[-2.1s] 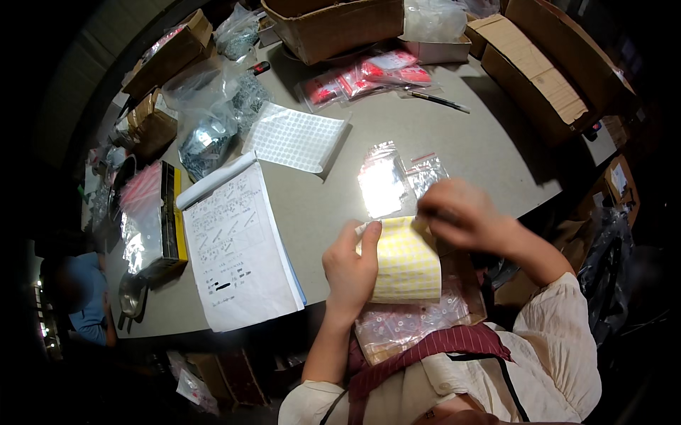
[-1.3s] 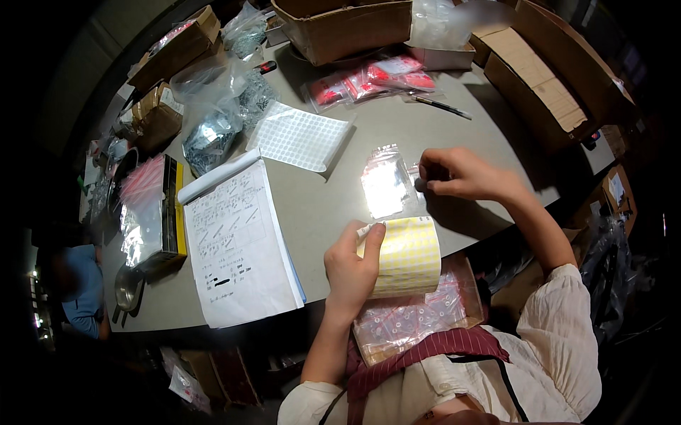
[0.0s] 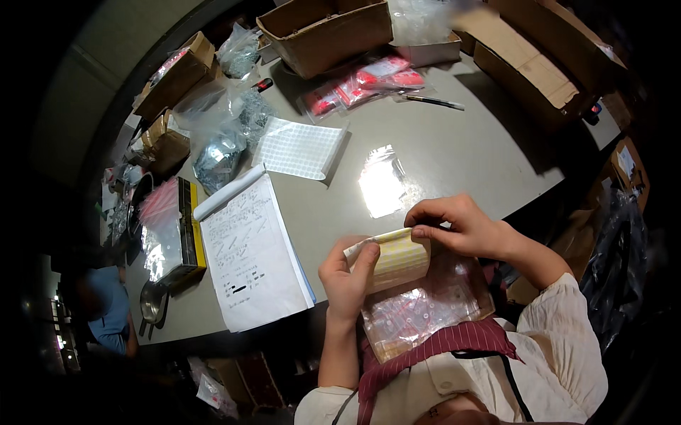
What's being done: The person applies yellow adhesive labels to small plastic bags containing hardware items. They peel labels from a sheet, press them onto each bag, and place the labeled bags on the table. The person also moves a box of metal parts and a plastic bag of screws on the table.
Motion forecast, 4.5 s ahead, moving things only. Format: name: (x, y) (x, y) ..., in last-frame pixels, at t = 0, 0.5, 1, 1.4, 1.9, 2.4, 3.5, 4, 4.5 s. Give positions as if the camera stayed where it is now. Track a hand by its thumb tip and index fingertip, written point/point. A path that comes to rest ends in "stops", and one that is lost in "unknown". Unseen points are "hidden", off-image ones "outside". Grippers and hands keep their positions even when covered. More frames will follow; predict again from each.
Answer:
small clear zip bag: hidden hidden (389, 174) (415, 167) (415, 165) (439, 169) hidden hidden hidden
small clear zip bag: hidden hidden hidden hidden hidden hidden hidden (405, 169) (419, 171)
left hand: (375, 246)/(372, 242) (367, 235)/(363, 234) (369, 231)/(364, 230) (371, 233)/(367, 233) (372, 234)/(367, 233) (356, 239)/(354, 239) (372, 240)/(371, 243) (370, 235)/(371, 241) (371, 235)/(372, 240)
right hand: (422, 235)/(412, 222) (424, 233)/(403, 219) (396, 162)/(397, 151) (430, 158)/(433, 143) (420, 169)/(413, 155) (454, 184)/(437, 155) (411, 242)/(392, 226) (420, 166)/(416, 154) (410, 169)/(408, 156)

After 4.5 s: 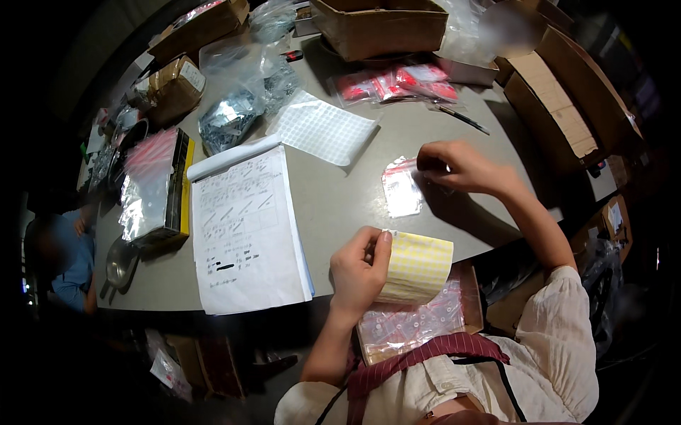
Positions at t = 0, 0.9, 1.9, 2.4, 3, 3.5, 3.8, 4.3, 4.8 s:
yellow label sheet: (415, 268) (396, 277) (410, 271) (416, 267) (411, 262) (380, 285) (401, 274) (410, 268) (418, 272)
small clear zip bag: (438, 182) (421, 235) hidden hidden hidden hidden hidden hidden hidden
small clear zip bag: hidden hidden hidden (421, 174) (426, 174) (444, 238) hidden hidden hidden
left hand: (386, 234)/(384, 240) (342, 242)/(351, 241) (382, 237)/(384, 235) (384, 234)/(384, 231) (373, 234)/(375, 232) (335, 240)/(346, 237) (354, 240)/(362, 236) (395, 253)/(390, 233) (398, 253)/(395, 248)
right hand: (431, 178)/(431, 165) (468, 284)/(452, 276) (412, 245)/(403, 233) (435, 168)/(440, 160) (435, 170)/(444, 149) (472, 251)/(455, 230) (465, 246)/(444, 241) (428, 255)/(415, 229) (432, 253)/(428, 244)

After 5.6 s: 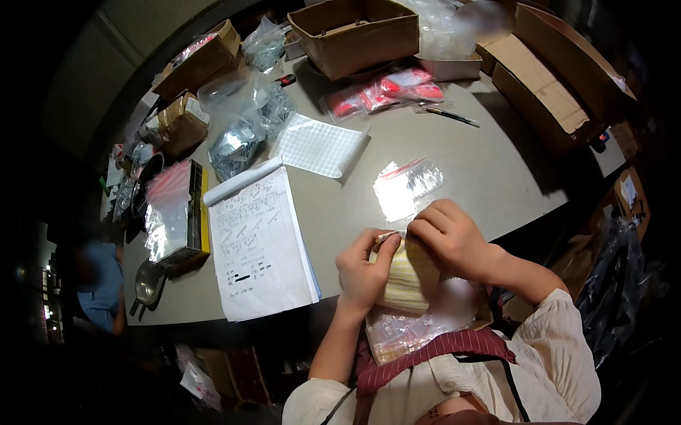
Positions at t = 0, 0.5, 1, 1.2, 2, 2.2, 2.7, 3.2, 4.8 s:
yellow label sheet: (406, 274) (410, 267) (410, 269) (408, 265) (409, 277) (413, 271) (414, 271) (412, 261) (403, 286)
small clear zip bag: hidden (420, 178) (433, 177) (437, 175) (453, 165) (455, 161) (460, 154) (464, 148) hidden
left hand: (394, 238)/(390, 234) (388, 230)/(389, 226) (384, 231)/(387, 221) (382, 231)/(385, 224) (384, 233)/(381, 243) (385, 230)/(384, 237) (385, 232)/(385, 231) (373, 231)/(377, 226) (352, 248)/(357, 246)
right hand: (419, 241)/(416, 230) (435, 174)/(438, 166) (433, 178)/(428, 162) (437, 166)/(438, 149) (413, 239)/(403, 227) (425, 183)/(425, 170) (418, 182)/(414, 168) (460, 166)/(452, 134) (436, 262)/(428, 248)

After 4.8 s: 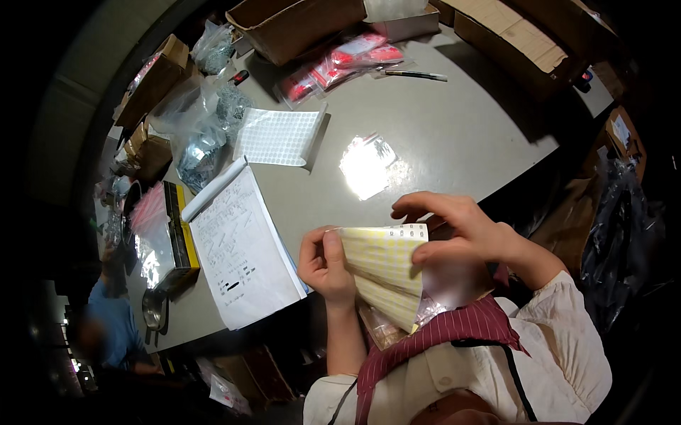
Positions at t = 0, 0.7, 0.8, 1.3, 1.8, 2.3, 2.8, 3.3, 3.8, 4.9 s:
yellow label sheet: (387, 268) (388, 251) (387, 251) (387, 237) (388, 238) (385, 235) (390, 254) (392, 249) (388, 239) hidden
small clear zip bag: hidden hidden hidden (375, 153) (386, 148) (408, 145) hidden hidden hidden hidden
left hand: (327, 236)/(333, 233) (371, 230)/(370, 223) (370, 229)/(368, 222) (361, 218)/(358, 214) (364, 220)/(362, 216) (355, 224)/(355, 218) (358, 239)/(356, 233) (369, 233)/(368, 228) (360, 217)/(357, 214) unknown
right hand: (418, 237)/(407, 222) (407, 222)/(391, 205) (410, 222)/(391, 205) (388, 163)/(388, 152) (392, 148)/(395, 135) (417, 140)/(404, 112) (435, 223)/(421, 208) (420, 213)/(404, 197) (404, 181)/(390, 170) (415, 160)/(406, 149)

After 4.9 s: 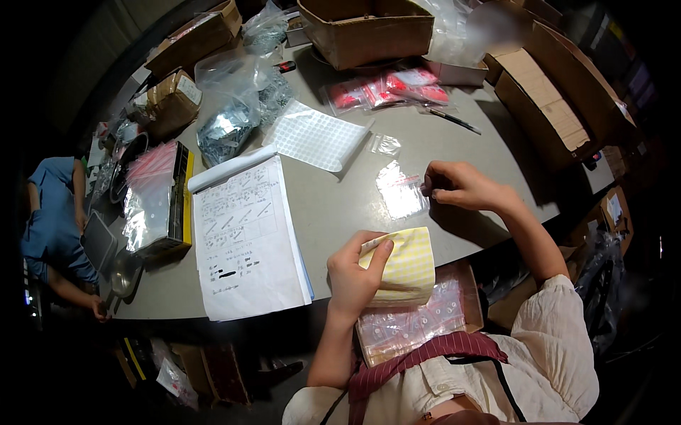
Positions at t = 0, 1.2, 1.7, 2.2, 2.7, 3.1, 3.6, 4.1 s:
small clear zip bag: (413, 194) (436, 230) hidden hidden hidden hidden hidden hidden
right hand: (439, 197)/(432, 186) (461, 262)/(445, 219) (430, 249)/(433, 225) (416, 241)/(415, 222) (408, 246)/(399, 232) (424, 207)/(420, 195) (451, 182)/(459, 172) (436, 181)/(436, 161)

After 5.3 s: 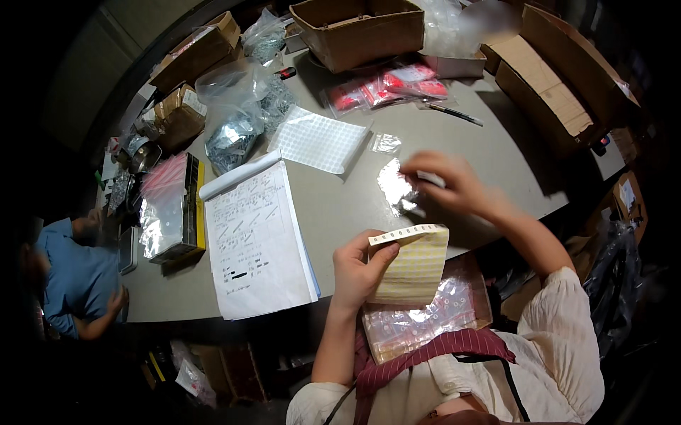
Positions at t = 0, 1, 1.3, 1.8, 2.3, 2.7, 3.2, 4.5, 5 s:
yellow label sheet: (411, 266) (413, 274) (414, 275) (418, 273) (424, 261) (416, 278) (416, 283) (423, 276) (410, 316)
small clear zip bag: hidden hidden hidden hidden (420, 196) (417, 192) (417, 192) (420, 207) (412, 247)
left hand: (395, 246)/(395, 240) (401, 248)/(402, 236) (404, 249)/(405, 236) (405, 251)/(407, 240) (397, 251)/(402, 239) (399, 257)/(403, 253) (402, 260)/(405, 253) (399, 256)/(402, 242) (383, 304)/(400, 290)
right hand: (415, 188)/(402, 174) (419, 240)/(414, 229) (424, 240)/(417, 231) (428, 206)/(423, 199) (450, 218)/(436, 204) (415, 245)/(406, 231) (415, 244)/(407, 236) (446, 234)/(438, 216) (468, 271)/(465, 272)

